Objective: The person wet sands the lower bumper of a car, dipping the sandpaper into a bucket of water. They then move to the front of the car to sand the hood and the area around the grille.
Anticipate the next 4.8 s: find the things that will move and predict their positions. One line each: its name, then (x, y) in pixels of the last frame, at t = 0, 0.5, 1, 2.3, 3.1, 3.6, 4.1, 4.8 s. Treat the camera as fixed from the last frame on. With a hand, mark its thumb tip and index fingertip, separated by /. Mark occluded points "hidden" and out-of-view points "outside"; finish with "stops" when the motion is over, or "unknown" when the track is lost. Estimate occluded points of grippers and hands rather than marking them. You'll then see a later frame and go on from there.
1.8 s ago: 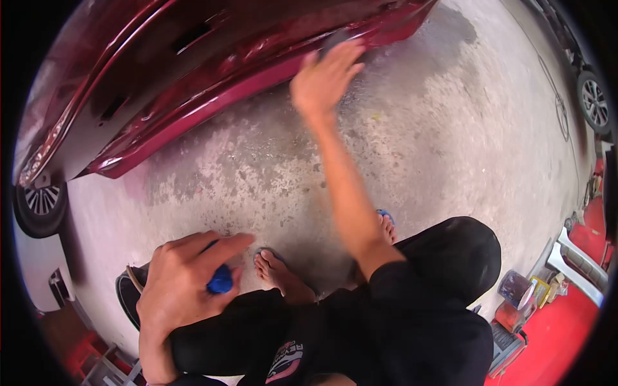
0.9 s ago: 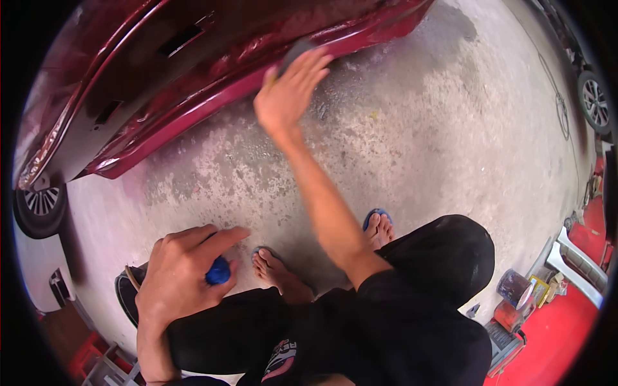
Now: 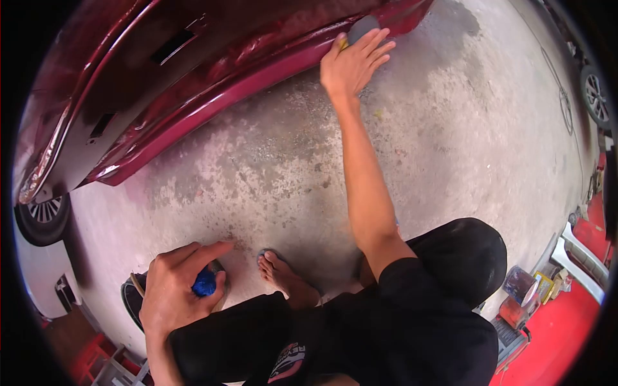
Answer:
grey sandpaper with yellow backing: (360, 31) (316, 47) (320, 46) (376, 24) (335, 37) (232, 100) (164, 246) (127, 325)
blue cloth: (203, 283) (208, 283) (221, 283) (213, 281) (211, 287) (226, 279) (174, 323) (185, 317)
left hand: (219, 278)/(227, 249) (220, 275)/(230, 246) (231, 280)/(243, 249) (226, 276)/(238, 248) (215, 286)/(224, 255) (208, 290)/(215, 262) (159, 308)/(158, 312) (124, 326)/(127, 314)
right hand: (338, 36)/(375, 30) (293, 60)/(334, 45) (306, 55)/(343, 43) (347, 27)/(381, 23) (311, 41)/(354, 38) (219, 119)/(247, 87) (162, 245)/(181, 249) (143, 297)/(141, 282)

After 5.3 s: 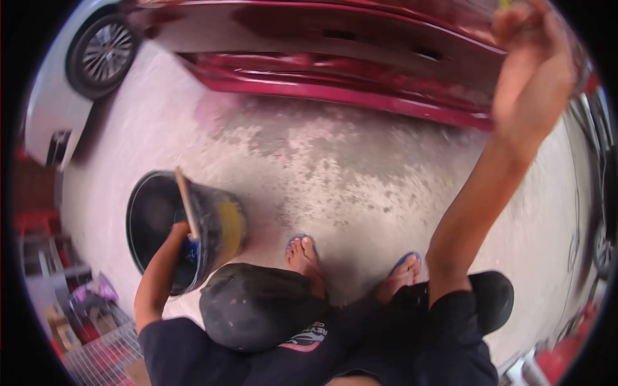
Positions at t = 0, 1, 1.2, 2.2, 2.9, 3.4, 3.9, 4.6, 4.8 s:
grey sandpaper with yellow backing: (214, 167) (350, 116) (412, 124) (423, 124) (409, 126) (451, 134) (464, 138) (409, 125) (462, 140)
left hand: (203, 228)/(203, 228) (336, 111)/(364, 106) (394, 115)/(421, 113) (407, 112)/(434, 112) (397, 121)/(422, 118) (440, 132)/(462, 125) (456, 137)/(476, 128) (395, 119)/(423, 115) (446, 135)/(468, 130)

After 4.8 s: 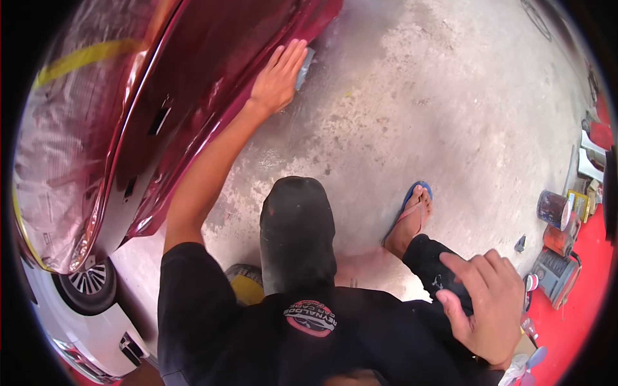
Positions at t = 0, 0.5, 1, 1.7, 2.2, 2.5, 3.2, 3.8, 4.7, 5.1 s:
grey sandpaper with yellow backing: (304, 69) (291, 82) (272, 102) (234, 145) (240, 136) (212, 176) (246, 129) (231, 139) (266, 107) (282, 101)
left hand: (287, 83)/(298, 54) (283, 100)/(279, 69) (276, 114)/(261, 85) (245, 157)/(224, 133) (251, 148)/(229, 122) (222, 179)/(204, 156) (244, 143)/(236, 116) (225, 149)/(222, 121) (250, 120)/(261, 94) (281, 112)/(284, 82)
right hand: (440, 298)/(450, 260) (432, 291)/(445, 254) (421, 284)/(427, 254) (420, 270)/(428, 246) (410, 260)/(418, 241) (425, 241)/(431, 229) (387, 238)/(391, 224) (417, 249)/(421, 230) (430, 276)/(437, 258) (434, 278)/(448, 252)

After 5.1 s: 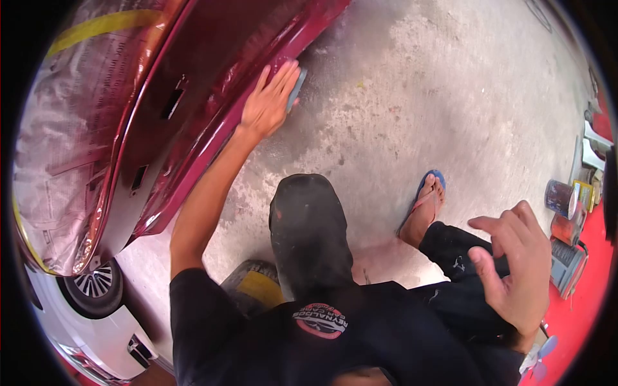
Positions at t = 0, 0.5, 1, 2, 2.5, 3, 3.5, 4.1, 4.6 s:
grey sandpaper with yellow backing: (296, 89) (318, 56) (295, 77) (300, 73) (307, 65) (288, 83) (273, 97) (206, 169) (210, 153)
left hand: (295, 99)/(298, 70) (316, 71)/(317, 40) (292, 90)/(291, 60) (300, 85)/(298, 53) (311, 75)/(301, 45) (297, 98)/(277, 70) (281, 114)/(253, 91) (223, 167)/(195, 169) (232, 147)/(201, 150)
right hand: (471, 256)/(483, 229) (479, 250)/(488, 223) (499, 251)/(504, 235) (481, 261)/(490, 238) (464, 270)/(478, 244) (428, 274)/(447, 243) (414, 273)/(426, 248) (429, 235)/(434, 218) (346, 223)/(343, 202)

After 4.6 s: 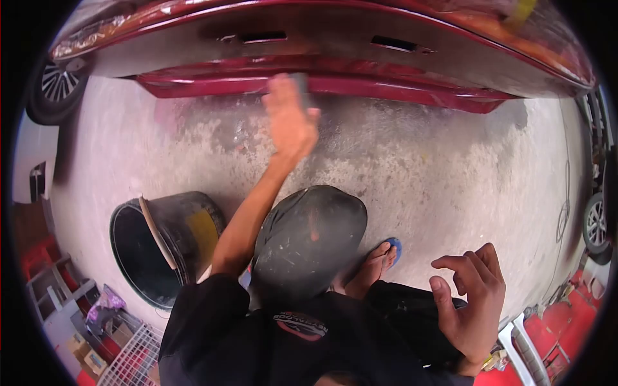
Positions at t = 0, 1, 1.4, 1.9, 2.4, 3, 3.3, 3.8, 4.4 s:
grey sandpaper with yellow backing: (300, 90) hidden hidden (129, 228) (207, 182) (293, 95) (289, 94) (281, 94) (379, 91)
left hand: (323, 107)/(296, 78) (154, 239)/(146, 207) (184, 237)/(189, 231) (116, 222)/(121, 214) (182, 187)/(184, 165) (148, 196)/(160, 193) (152, 193)/(160, 192) (151, 192)/(160, 193) (146, 207)/(144, 197)
right hand: (430, 281)/(441, 267) (374, 287)/(374, 272) (259, 308)/(269, 291) (157, 250)/(151, 208) (206, 171)/(203, 150) (305, 106)/(304, 78) (348, 104)/(379, 98) (289, 107)/(296, 81) (358, 96)/(389, 86)

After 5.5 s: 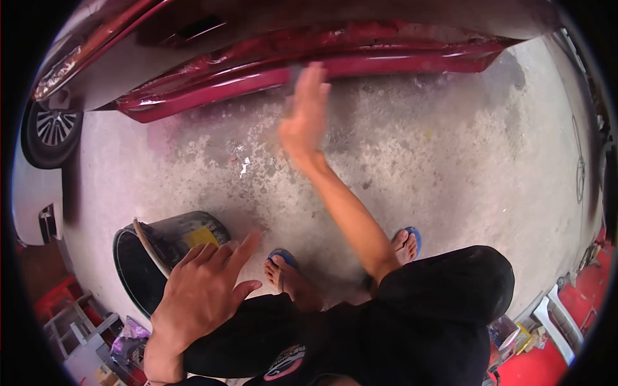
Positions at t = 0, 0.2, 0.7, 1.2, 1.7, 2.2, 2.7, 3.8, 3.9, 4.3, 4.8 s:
grey sandpaper with yellow backing: (295, 79) (343, 66) (332, 67) (250, 96) (236, 102) (337, 68) (437, 59) (432, 59) (364, 66) (315, 82) (363, 65)
left hand: (257, 287)/(251, 238) (259, 296)/(254, 246) (257, 310)/(251, 262) (257, 318)/(254, 275) (258, 323)/(257, 275) (264, 318)/(263, 269) (252, 315)/(247, 267) (241, 308)/(239, 265) (253, 306)/(252, 259) (269, 308)/(263, 256) (257, 314)/(246, 260)
right hand: (294, 93)/(310, 65) (333, 86)/(353, 56) (298, 83)/(328, 60) (246, 106)/(267, 73) (232, 120)/(241, 85) (320, 81)/(352, 60) (414, 60)/(443, 62) (405, 61)/(435, 61) (349, 77)/(384, 65) (309, 92)/(338, 67) (342, 76)/(378, 61)

